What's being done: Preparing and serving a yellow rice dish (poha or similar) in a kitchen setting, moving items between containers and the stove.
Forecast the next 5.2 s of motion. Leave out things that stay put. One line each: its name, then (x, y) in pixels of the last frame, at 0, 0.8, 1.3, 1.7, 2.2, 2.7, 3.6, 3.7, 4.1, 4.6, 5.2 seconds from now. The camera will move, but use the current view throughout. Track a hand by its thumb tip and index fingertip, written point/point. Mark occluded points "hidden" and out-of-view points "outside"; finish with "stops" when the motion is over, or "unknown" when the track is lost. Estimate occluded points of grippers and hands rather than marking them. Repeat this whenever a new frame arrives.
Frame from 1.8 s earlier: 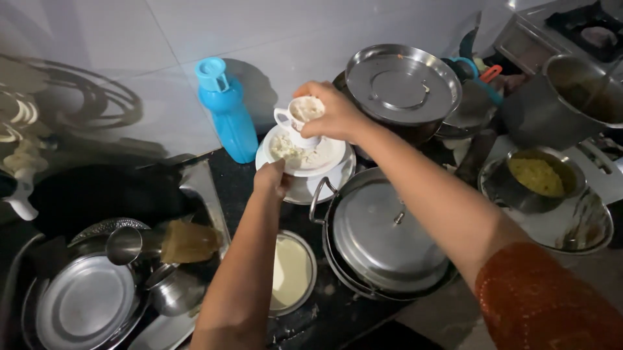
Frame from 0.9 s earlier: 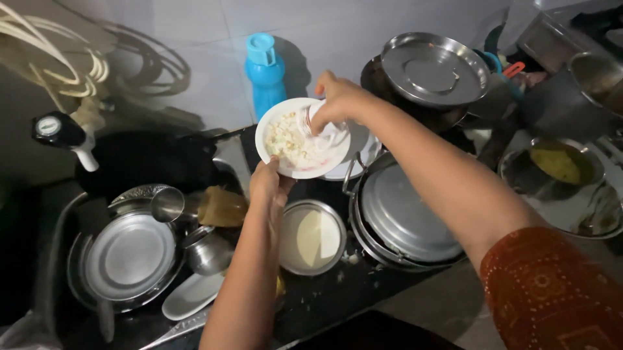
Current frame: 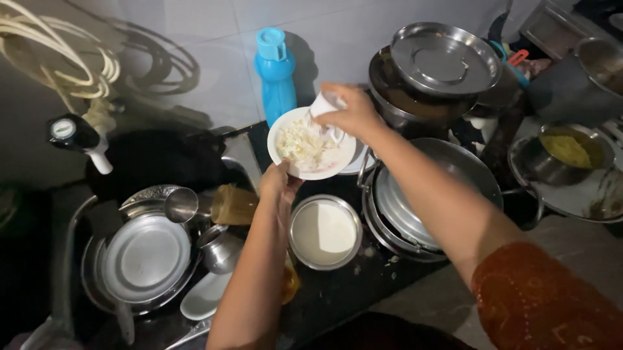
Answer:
small white cup: (326, 110) (358, 94) (342, 95) (338, 89) (343, 89) (326, 88) (336, 85) (336, 86) (315, 81) (315, 90) (271, 145)
small white plate with faded floral print: (311, 144) (337, 128) (376, 118) (376, 118) (376, 118) (376, 118) (376, 118) (376, 118) (376, 118) (376, 118) (343, 127)
chopped onion and garlic: (302, 144) (333, 130) (362, 123) stops
left hand: (285, 159)/(292, 155) (314, 148)/(316, 150) (330, 66)/(346, 76) (327, 73)/(342, 80) (331, 74)/(343, 78) (306, 79)/(320, 78) (326, 67)/(335, 63) (327, 67)/(336, 63) (297, 67)/(306, 60) (297, 72)/(309, 70) (268, 135)/(276, 142)
right hand: (319, 118)/(324, 82) (372, 71)/(358, 76) (348, 74)/(347, 67) (358, 115)/(343, 77) (347, 114)/(346, 97) (362, 112)/(363, 110) (353, 114)/(342, 94) (352, 114)/(341, 92) (346, 112)/(351, 109) (338, 110)/(328, 101) (371, 130)/(371, 121)

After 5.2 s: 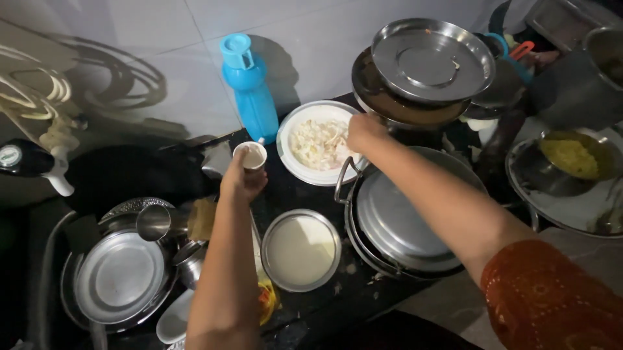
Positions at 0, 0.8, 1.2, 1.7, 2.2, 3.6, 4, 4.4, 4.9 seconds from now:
small white cup: (250, 157) (244, 170) (251, 173) stops
small white plate with faded floral print: (319, 139) (293, 122) (395, 57) (526, 40) (486, 35) (474, 26) (449, 45) (325, 110) (314, 128)
wide steel plate: (432, 61) (432, 61) (432, 61) (433, 60) (432, 35) (324, 139) (338, 154) (234, 198) (254, 176)
chopped onion and garlic: (319, 142) (290, 126) (395, 59) (532, 37) (492, 35) (419, 89) stops
left hand: (244, 149)/(254, 155) (229, 149)/(215, 161) (294, 105)/(294, 112) (381, 86)/(378, 102) (342, 94)/(347, 106) (273, 171)/(280, 178) (274, 188)/(284, 196) (184, 244)/(200, 257) (194, 215)/(207, 226)
right hand: (353, 139)/(353, 129) (336, 119)/(335, 123) (458, 75)/(451, 76) (566, 61)/(562, 65) (528, 46)/(526, 49) (514, 30)/(516, 34) (492, 55)/(491, 59) (380, 105)/(384, 106) (345, 131)/(344, 130)

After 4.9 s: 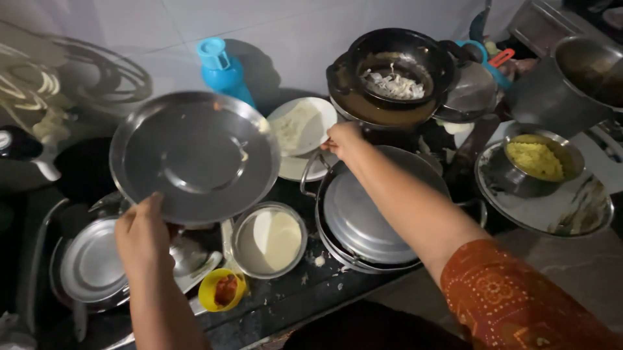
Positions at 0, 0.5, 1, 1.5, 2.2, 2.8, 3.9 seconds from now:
small white plate with faded floral print: (301, 126) (304, 139) (304, 139) (304, 139) (304, 139) (291, 129) (286, 112)
wide steel plate: (195, 157) (306, 64) outside outside (245, 42) (97, 256) (63, 255)
left hand: (153, 194)/(167, 207) (240, 86)/(247, 108) (316, 23)/(311, 34) (333, 16)/(326, 17) (202, 93)/(206, 98) (73, 318)/(90, 320) (240, 106)/(266, 103)
right hand: (325, 129)/(326, 129) (325, 48)/(320, 24) (375, 56)/(371, 44) (406, 69)/(403, 67) (317, 107)/(305, 96) (297, 167)/(302, 151) (329, 141)/(328, 132)

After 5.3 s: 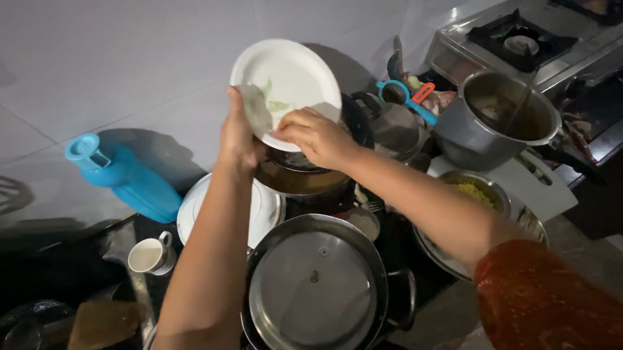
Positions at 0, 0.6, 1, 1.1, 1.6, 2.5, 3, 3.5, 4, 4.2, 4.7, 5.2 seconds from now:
small white cup: (152, 256) (152, 256) (152, 256) (152, 256) (152, 256) hidden hidden hidden hidden hidden hidden (169, 235)
small white plate with faded floral print: (285, 93) (249, 92) (261, 88) (264, 96) (244, 109) (160, 228) (120, 274) (121, 276) (124, 261) (151, 234) (213, 174) (220, 169)
left hand: (226, 89)/(260, 89) (204, 95)/(224, 85) (207, 93)/(238, 84) (205, 97)/(235, 90) (175, 117)/(210, 110) (69, 279)/(111, 238) (38, 338)/(71, 302) (52, 331)/(79, 299) (59, 313)/(77, 291) (84, 287)/(99, 267) (113, 243)/(150, 233) (185, 244)/(144, 230)
right hand: (289, 138)/(280, 135) (306, 117)/(299, 118) (286, 144)/(273, 129) (299, 147)/(289, 136) (330, 118)/(331, 115) (300, 150)/(307, 142) (322, 113)/(327, 109) (313, 131)/(321, 124) (304, 134)/(297, 112) (258, 170)/(255, 156) (245, 175)/(251, 185) (246, 174)/(255, 185)

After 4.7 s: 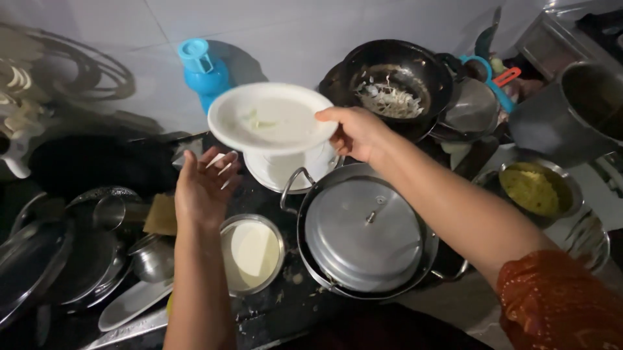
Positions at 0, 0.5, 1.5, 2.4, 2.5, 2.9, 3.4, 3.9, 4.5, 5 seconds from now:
small white cup: hidden (221, 168) (208, 155) stops
small white plate with faded floral print: (273, 118) (276, 114) (293, 101) (326, 93) (335, 96) (376, 106) (437, 110) (458, 99) (321, 179) (239, 220)
pressure cooker lid: (363, 235) (363, 235) (363, 235) (363, 235) (363, 235) (363, 235) (396, 235) (341, 195) (256, 216) (235, 226)
left hand: (188, 156)/(217, 156) (237, 179)/(203, 158) (265, 163)/(260, 168) (278, 150)/(263, 163) (277, 154)/(265, 163) (332, 182)/(317, 171) (397, 220)/(389, 214) (313, 205)/(320, 195) (222, 236)/(245, 192) (143, 255)/(183, 206)
right hand: (319, 117)/(322, 128) (319, 116)/(325, 129) (340, 106)/(344, 117) (378, 101)/(380, 111) (388, 102)/(390, 111) (429, 112)/(430, 121) (496, 129)/(489, 137) (507, 124)/(498, 128) (373, 178)/(364, 182) (286, 197)/(304, 178)

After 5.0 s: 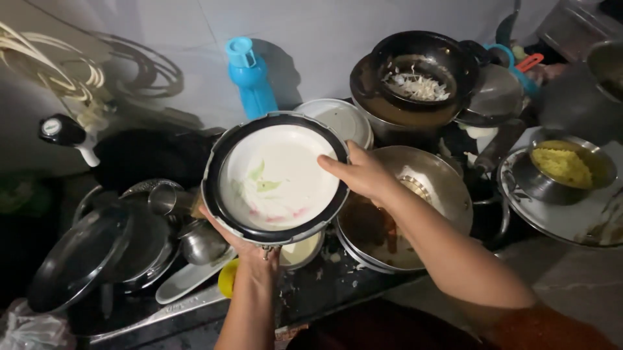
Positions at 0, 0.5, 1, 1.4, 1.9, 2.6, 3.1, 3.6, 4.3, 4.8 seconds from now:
small white plate with faded floral print: (278, 178) (253, 168) (232, 180) (239, 182) (242, 177) hidden hidden hidden hidden hidden
pressure cooker lid: (276, 179) (250, 171) (229, 182) (238, 185) (239, 181) (263, 195) (195, 220) (200, 237) (271, 201) (276, 190)
large white plate with vine pattern: (334, 124) (334, 124) (330, 131) (323, 119) (310, 74) (273, 132) (210, 157) (209, 177) (271, 161) (278, 156)
steel plate of yellow rice: hidden hidden hidden (313, 142) (313, 142) (311, 147) (310, 149) (318, 137) (349, 93) (398, 103)
left hand: (198, 197)/(231, 162) (222, 199)/(232, 186) (212, 206)/(214, 193) (219, 205)/(216, 191) (220, 201)/(228, 188) (249, 172)/(245, 160) (191, 202)/(182, 181) (188, 210)/(172, 191) (242, 181)/(246, 175) (256, 176)/(263, 179)
right hand: (321, 158)/(335, 148) (317, 129)/(320, 133) (342, 170)/(309, 139) (328, 144)/(315, 132) (338, 77)/(335, 66) (329, 114)/(327, 103) (341, 147)/(345, 145) (349, 132)/(348, 131) (417, 101)/(414, 92) (467, 120)/(461, 117)

